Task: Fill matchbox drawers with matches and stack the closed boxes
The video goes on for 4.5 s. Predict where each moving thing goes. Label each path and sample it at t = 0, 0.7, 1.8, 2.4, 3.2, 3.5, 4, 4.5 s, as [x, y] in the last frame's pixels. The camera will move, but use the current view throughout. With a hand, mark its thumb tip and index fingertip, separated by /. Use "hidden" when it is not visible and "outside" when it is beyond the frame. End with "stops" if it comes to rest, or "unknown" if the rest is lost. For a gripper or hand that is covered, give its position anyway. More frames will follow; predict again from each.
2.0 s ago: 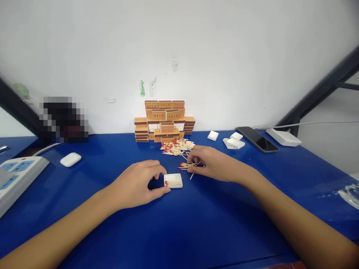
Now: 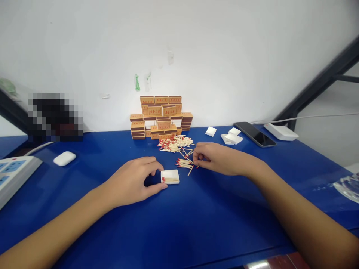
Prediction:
small bunch of red-tipped matches: [184, 164] [184, 164] [183, 163] [179, 154] [172, 175] stops
right hand: [195, 161]/[198, 165] [185, 172]/[185, 165] [183, 162]/[187, 166] [183, 154]/[185, 157] [177, 171]/[176, 173] [177, 174]/[176, 176] [175, 175]/[172, 177] [176, 173]/[172, 176]

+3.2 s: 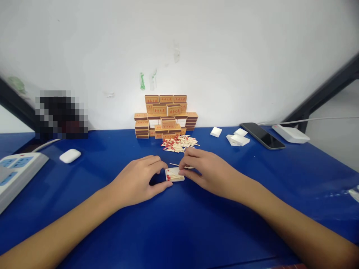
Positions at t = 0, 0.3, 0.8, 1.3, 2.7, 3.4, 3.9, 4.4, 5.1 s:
white matchbox drawer: [175, 175] [174, 173] [175, 172] [174, 172] [173, 180] [175, 180] [175, 177] [166, 164] [168, 164]
few red-tipped matches: hidden hidden hidden hidden [186, 170] [180, 173] [176, 179] hidden hidden
red-tipped match: [174, 164] [174, 164] [174, 164] [174, 164] [174, 164] hidden hidden [176, 172] [185, 164]
left hand: [170, 183]/[167, 173] [171, 180]/[168, 169] [171, 179]/[169, 169] [170, 180]/[169, 169] [167, 188]/[163, 181] [170, 188]/[167, 180] [168, 182]/[166, 173] [161, 170]/[158, 163] [164, 171]/[159, 165]
right hand: [181, 171]/[180, 172] [181, 174]/[180, 176] [180, 175]/[176, 177] [180, 173]/[176, 176] [189, 169]/[193, 173] [183, 173]/[186, 176] [181, 171]/[182, 173] [179, 175]/[181, 173] [186, 165]/[185, 168]

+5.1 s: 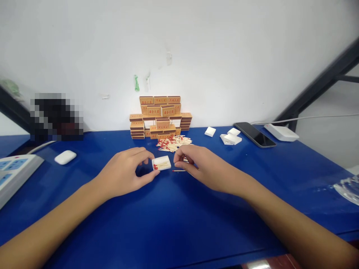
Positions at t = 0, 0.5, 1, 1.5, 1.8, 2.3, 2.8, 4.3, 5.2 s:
white matchbox drawer: [162, 163] [166, 165] [163, 161] [166, 168] [166, 171] [167, 171] [168, 172] [164, 166] [168, 174]
red-tipped match: [177, 162] [167, 161] [163, 159] [166, 170] hidden hidden hidden hidden hidden
left hand: [157, 170]/[153, 164] [161, 173]/[159, 165] [157, 168]/[156, 158] [161, 174]/[162, 165] [162, 176]/[162, 166] [163, 177]/[163, 167] [164, 178]/[163, 169] [160, 173]/[157, 166] [163, 182]/[160, 173]
right hand: [178, 163]/[177, 166] [170, 156]/[170, 159] [176, 155]/[172, 156] [172, 167]/[170, 171] [171, 169]/[171, 172] [171, 170]/[170, 172] [171, 171]/[171, 174] [179, 160]/[180, 163] [173, 169]/[175, 171]

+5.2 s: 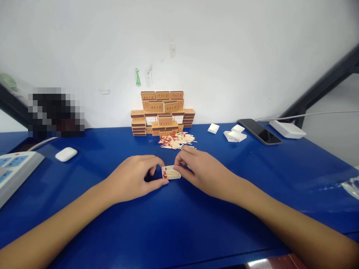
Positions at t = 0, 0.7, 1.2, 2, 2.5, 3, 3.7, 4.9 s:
white matchbox drawer: [171, 173] [169, 166] [169, 168] [169, 169] [167, 167] [171, 168] [170, 171] [171, 174]
small bunch of red-tipped matches: hidden [186, 159] [184, 159] [170, 168] hidden hidden hidden hidden
red-tipped match: hidden hidden hidden [173, 183] [174, 182] [172, 164] hidden hidden
few red-tipped matches: hidden hidden hidden hidden hidden hidden [184, 158] [172, 174]
left hand: [166, 181]/[163, 172] [166, 169]/[160, 166] [164, 176]/[162, 167] [165, 177]/[161, 170] [164, 175]/[159, 168] [166, 175]/[164, 165] [165, 178]/[163, 170] [166, 182]/[162, 175]
right hand: [177, 168]/[178, 170] [190, 170]/[196, 170] [191, 164]/[194, 167] [181, 173]/[173, 174] [178, 179]/[181, 182] [178, 161]/[179, 165] [186, 164]/[189, 158] [173, 172]/[175, 173]

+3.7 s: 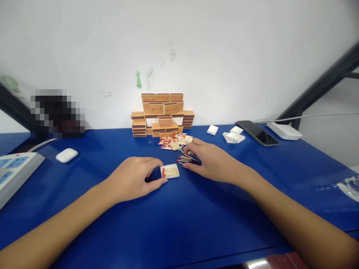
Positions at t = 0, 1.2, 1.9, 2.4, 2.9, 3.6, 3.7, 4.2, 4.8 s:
white matchbox drawer: [170, 171] [171, 175] [172, 176] [173, 178] [174, 175] stops
few red-tipped matches: [184, 159] [172, 175] [172, 176] [172, 178] hidden hidden hidden hidden hidden
red-tipped match: hidden hidden hidden hidden [203, 165] [203, 165] [203, 165] [202, 165] [188, 161]
left hand: [165, 179]/[163, 171] [166, 183]/[162, 176] [167, 182]/[164, 175] [167, 186]/[164, 178] [167, 181]/[166, 172] stops
right hand: [186, 165]/[189, 159] [173, 173]/[175, 173] [175, 172]/[176, 173] [174, 175]/[176, 176] [197, 147]/[201, 150] [197, 154]/[201, 157] [202, 153]/[206, 156] [198, 158]/[209, 163] [190, 166]/[192, 168]

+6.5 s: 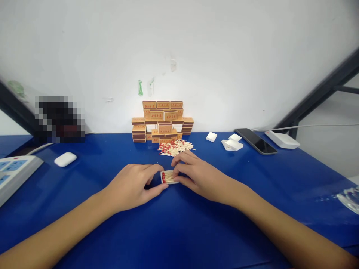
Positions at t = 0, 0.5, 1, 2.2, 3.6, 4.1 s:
red-tipped match: hidden [183, 158] [184, 156] [179, 162] [169, 177] hidden
right hand: [176, 177]/[176, 180] [188, 158]/[192, 159] [184, 156]/[189, 157] [180, 166]/[171, 167] [169, 176]/[170, 179] [197, 150]/[195, 153]

